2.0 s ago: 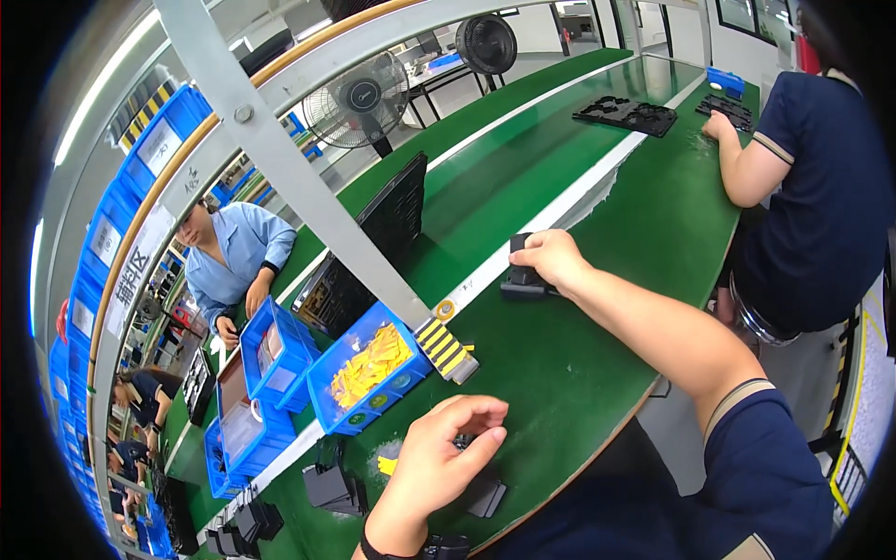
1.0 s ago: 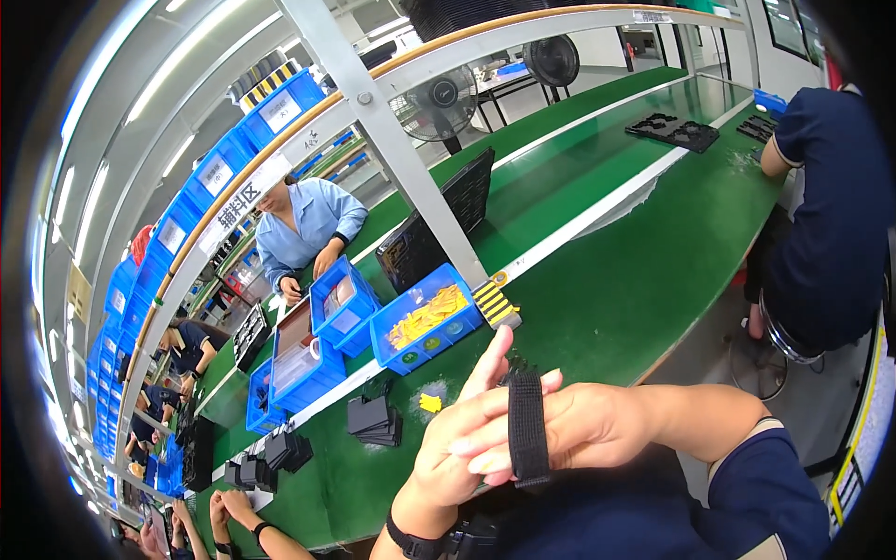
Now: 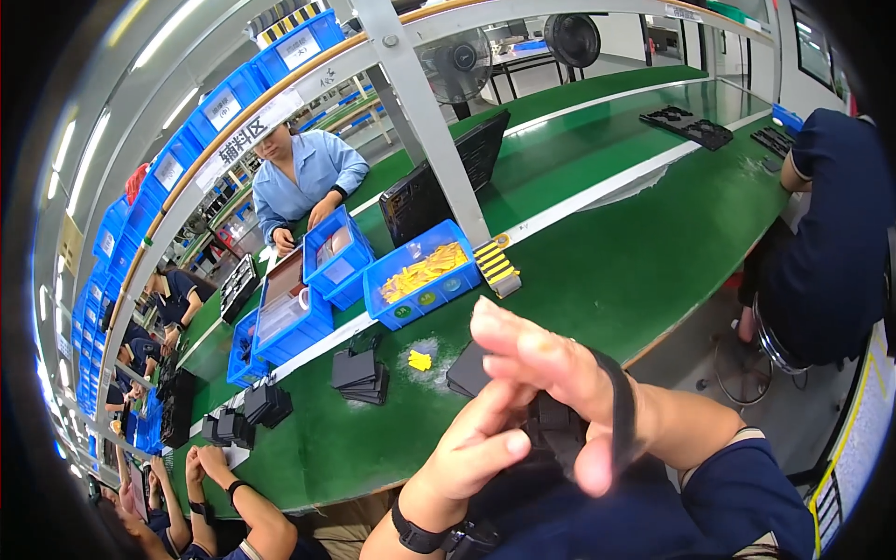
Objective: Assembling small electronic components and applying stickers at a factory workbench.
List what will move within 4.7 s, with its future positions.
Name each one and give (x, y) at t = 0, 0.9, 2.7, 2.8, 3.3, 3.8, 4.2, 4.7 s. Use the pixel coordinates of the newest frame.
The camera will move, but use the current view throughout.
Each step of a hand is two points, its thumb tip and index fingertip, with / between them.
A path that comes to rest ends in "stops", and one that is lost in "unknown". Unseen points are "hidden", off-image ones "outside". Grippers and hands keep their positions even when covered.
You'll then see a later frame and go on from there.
black wrist camera with strap: (567, 427) (565, 447) (584, 410) (578, 398) (551, 404) (555, 406) (565, 367) (625, 419)
left hand: (521, 441)/(546, 361) (563, 433)/(556, 386) (548, 420)/(541, 363) (530, 415)/(522, 355) (580, 422)/(551, 379) (578, 417)/(552, 379) (502, 382)/(451, 331) (483, 380)/(447, 341)
right hand: (591, 505)/(494, 343) (517, 447)/(529, 224) (459, 304)/(456, 297) (476, 273)/(480, 268) (461, 264)/(456, 255) (472, 263)/(473, 245) (467, 240)/(461, 228) (510, 391)/(526, 359)

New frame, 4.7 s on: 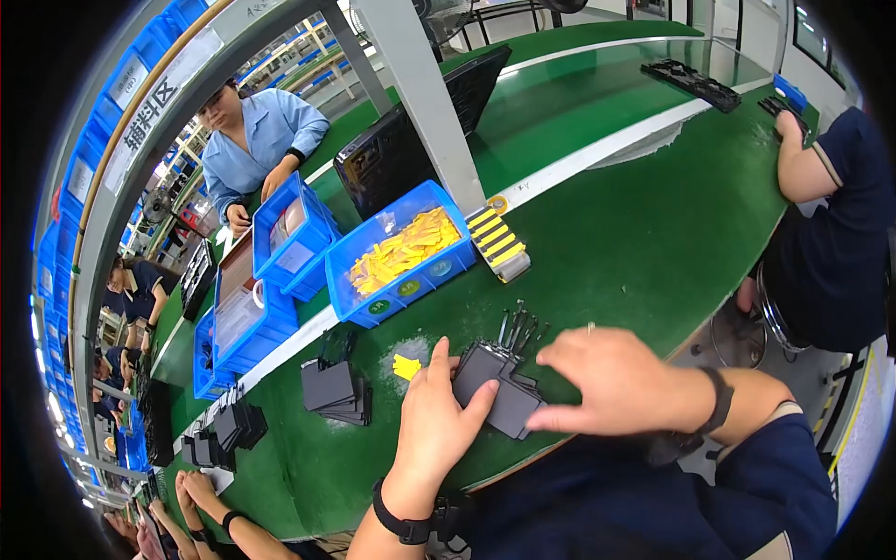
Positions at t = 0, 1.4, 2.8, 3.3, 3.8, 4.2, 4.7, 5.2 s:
stack of black flat panels with wires: (497, 389) (474, 419) (484, 397) (470, 405) (484, 391) (493, 384) stops
black wrist camera with strap: (672, 444) hidden (606, 442) (589, 446) (608, 390) (620, 403) (608, 392) (619, 396)
left hand: (490, 388)/(439, 339) (496, 429)/(456, 367) (460, 362)/(470, 342) (459, 359)/(461, 334) (451, 354)/(460, 341) (480, 356)/(459, 341) (473, 351)/(465, 348) (472, 346)/(468, 348)
right hand: (532, 414)/(546, 366) (516, 450)/(500, 398) (470, 351)/(470, 331) (459, 358)/(446, 346) (464, 332)/(460, 323) (468, 323)/(471, 323) (474, 314)/(472, 302) (471, 309)/(465, 309)

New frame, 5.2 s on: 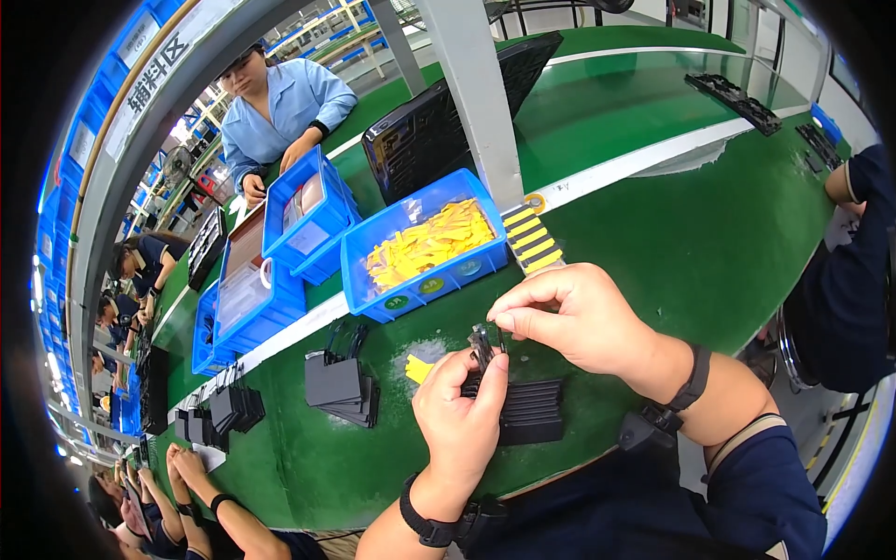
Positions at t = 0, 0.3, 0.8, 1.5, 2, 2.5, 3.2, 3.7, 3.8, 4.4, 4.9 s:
black wrist camera with strap: (648, 430) (647, 430) (635, 432) (637, 431) (634, 433) (636, 432) (641, 440) (639, 439) stops
right hand: (503, 319)/(496, 317) (503, 320)/(495, 321) (510, 318)/(511, 308) (496, 340)/(492, 331) (494, 336)/(492, 330) (496, 342)/(489, 325) (499, 325)/(493, 320) stops

